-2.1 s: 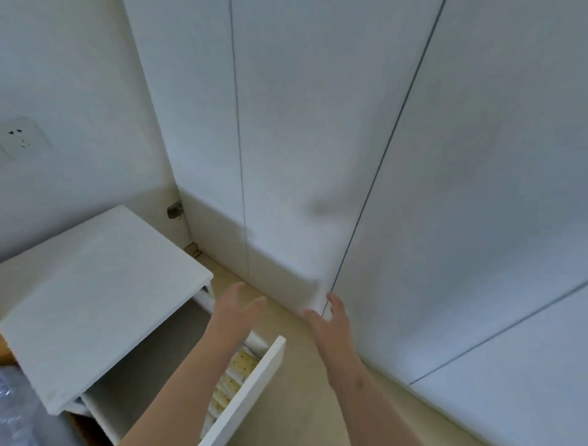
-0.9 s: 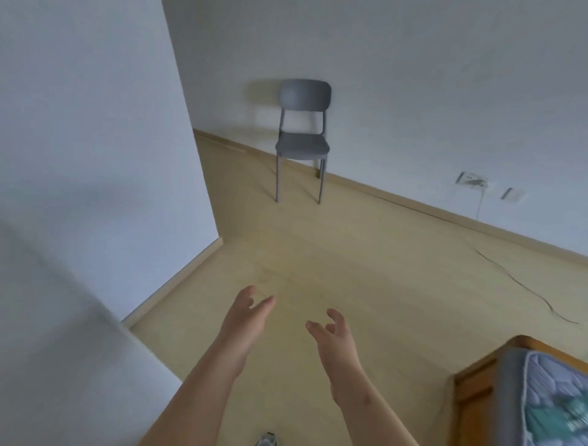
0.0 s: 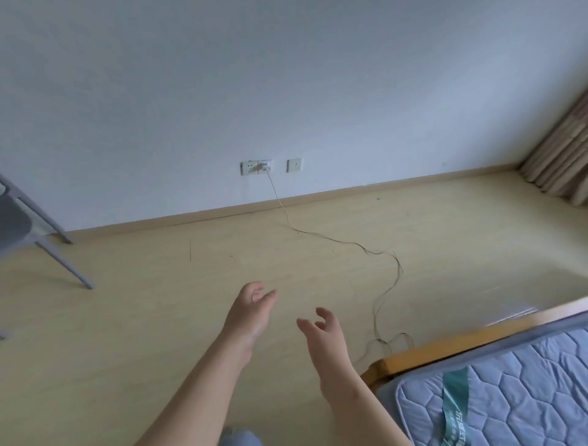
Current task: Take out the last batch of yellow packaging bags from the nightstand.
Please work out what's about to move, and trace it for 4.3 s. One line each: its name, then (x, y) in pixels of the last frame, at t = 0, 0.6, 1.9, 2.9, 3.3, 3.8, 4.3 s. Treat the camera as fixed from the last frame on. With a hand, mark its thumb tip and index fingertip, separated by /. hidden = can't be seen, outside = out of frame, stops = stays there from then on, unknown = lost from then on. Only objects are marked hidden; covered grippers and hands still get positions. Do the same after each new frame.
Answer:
left hand: (272, 288)/(264, 280) (326, 182)/(324, 184) (571, 114)/(568, 117) outside outside outside outside
right hand: (300, 317)/(315, 304) (331, 202)/(343, 209) (572, 123)/(576, 131) outside outside outside outside

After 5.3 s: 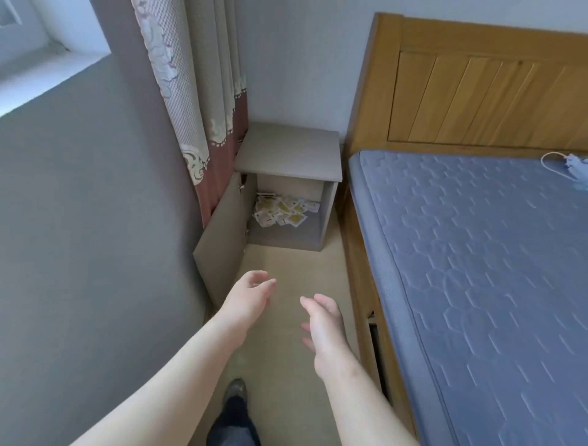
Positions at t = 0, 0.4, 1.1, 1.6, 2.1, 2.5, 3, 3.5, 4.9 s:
bunch of yellow and white packets: (288, 219) (288, 219) (288, 219) (288, 219) (288, 219) (288, 219) (288, 219) (281, 215) (287, 233)
left hand: (273, 276)/(272, 271) (269, 186)/(268, 188) (298, 156)/(294, 159) (284, 194)/(281, 196) (277, 222)/(275, 221) (276, 230)/(273, 224) (269, 225)/(262, 215) (273, 223)/(267, 213) (275, 237)/(275, 235)
right hand: (302, 298)/(312, 292) (289, 203)/(298, 206) (318, 161)/(321, 166) (296, 196)/(299, 197) (286, 222)/(288, 220) (289, 232)/(291, 229) (284, 223)/(285, 214) (275, 220)/(279, 209) (298, 239)/(292, 234)

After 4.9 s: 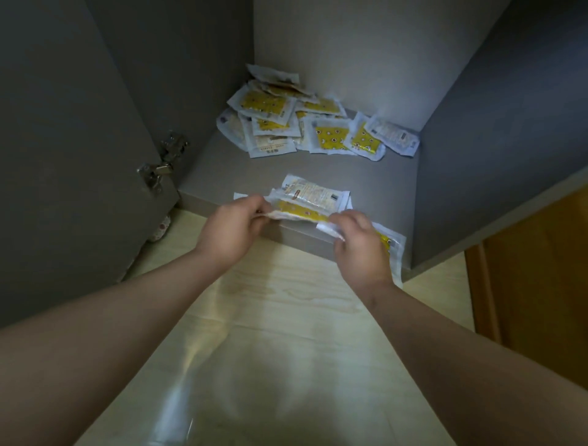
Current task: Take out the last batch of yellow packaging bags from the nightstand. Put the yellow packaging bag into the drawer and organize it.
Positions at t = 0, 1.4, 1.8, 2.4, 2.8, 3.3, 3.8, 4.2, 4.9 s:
bunch of yellow and white packets: (311, 208) (307, 197) (303, 196) (296, 199) (285, 201) hidden hidden hidden hidden
left hand: (262, 215)/(266, 207) (265, 190)/(268, 183) (267, 202)/(267, 192) (262, 197)/(262, 187) (269, 173)/(261, 175) unknown
right hand: (346, 239)/(328, 215) (339, 184)/(344, 183) (328, 213)/(338, 205) (331, 208)/(339, 196) (334, 214)/(344, 194) unknown

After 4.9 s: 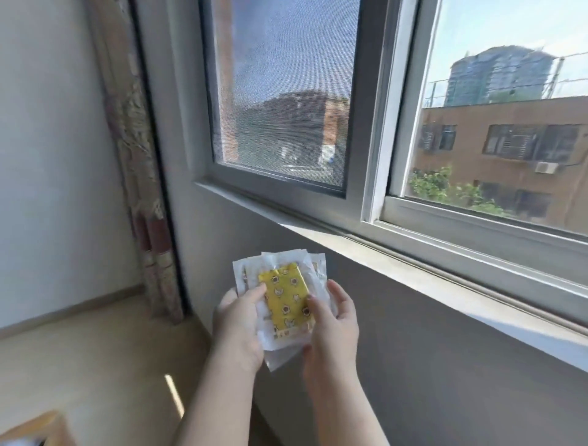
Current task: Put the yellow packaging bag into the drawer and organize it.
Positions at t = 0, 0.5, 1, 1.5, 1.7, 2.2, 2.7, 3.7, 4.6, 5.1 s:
bunch of yellow and white packets: (284, 302) (239, 256) (127, 233) (28, 219) outside outside outside outside hidden hidden
left hand: (268, 286)/(268, 282) (225, 250)/(227, 248) (112, 227)/(111, 230) (12, 215)/(13, 217) outside outside outside outside unknown
right hand: (305, 294)/(323, 276) (253, 246)/(260, 235) (139, 223)/(145, 215) (40, 210)/(45, 204) (12, 204)/(15, 198) outside outside outside unknown

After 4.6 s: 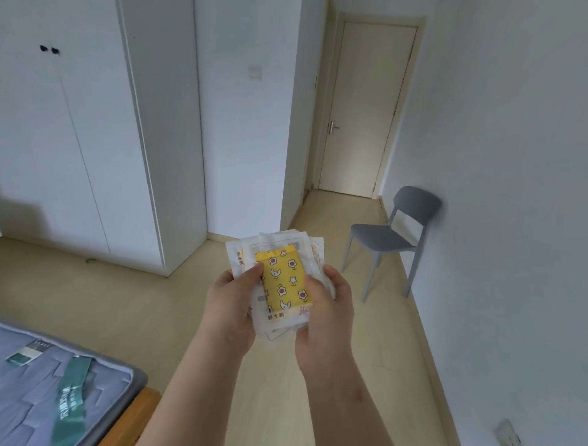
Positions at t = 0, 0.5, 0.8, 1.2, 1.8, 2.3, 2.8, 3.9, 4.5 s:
bunch of yellow and white packets: (279, 280) (273, 182) (258, 161) (219, 153) (172, 151) (56, 157) outside outside outside
left hand: (264, 267)/(266, 262) (263, 177)/(264, 175) (249, 156)/(249, 156) (210, 148)/(209, 150) (163, 148)/(162, 149) (42, 151)/(41, 152) outside outside outside
right hand: (300, 277)/(317, 263) (283, 178)/(291, 173) (265, 157)/(272, 153) (226, 148)/(229, 147) (178, 146)/(182, 143) (62, 152)/(67, 150) outside outside outside

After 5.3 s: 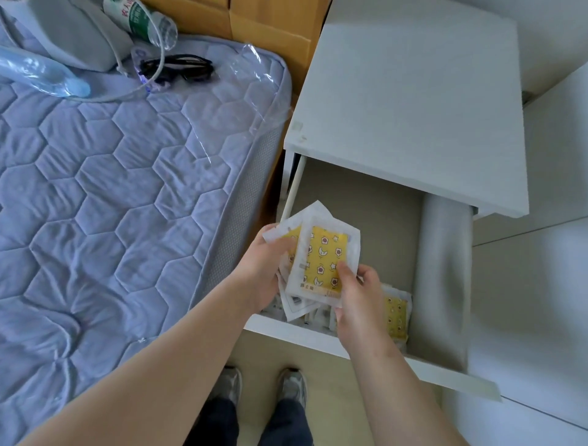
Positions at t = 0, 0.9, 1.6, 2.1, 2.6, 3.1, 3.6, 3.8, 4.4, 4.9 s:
bunch of yellow and white packets: (317, 259) (308, 254) (302, 270) (301, 259) (301, 237) (293, 261) (311, 266) (313, 263) (327, 252) (336, 240)
left hand: (293, 237)/(296, 225) (276, 272)/(270, 250) (278, 263)/(288, 256) (272, 252)/(284, 255) (242, 226)/(260, 228) (263, 241)/(271, 235) (289, 232)/(299, 235) (293, 230)/(294, 240) (295, 232)/(311, 215) (252, 201)/(244, 178)
right hand: (339, 261)/(340, 264) (336, 253)/(336, 254) (334, 258)/(333, 254) (341, 242)/(334, 243) (354, 220)/(351, 221) (329, 247)/(319, 253) (317, 253)/(324, 251) (316, 255)/(332, 243) (329, 247)/(334, 238) (336, 232)/(341, 229)

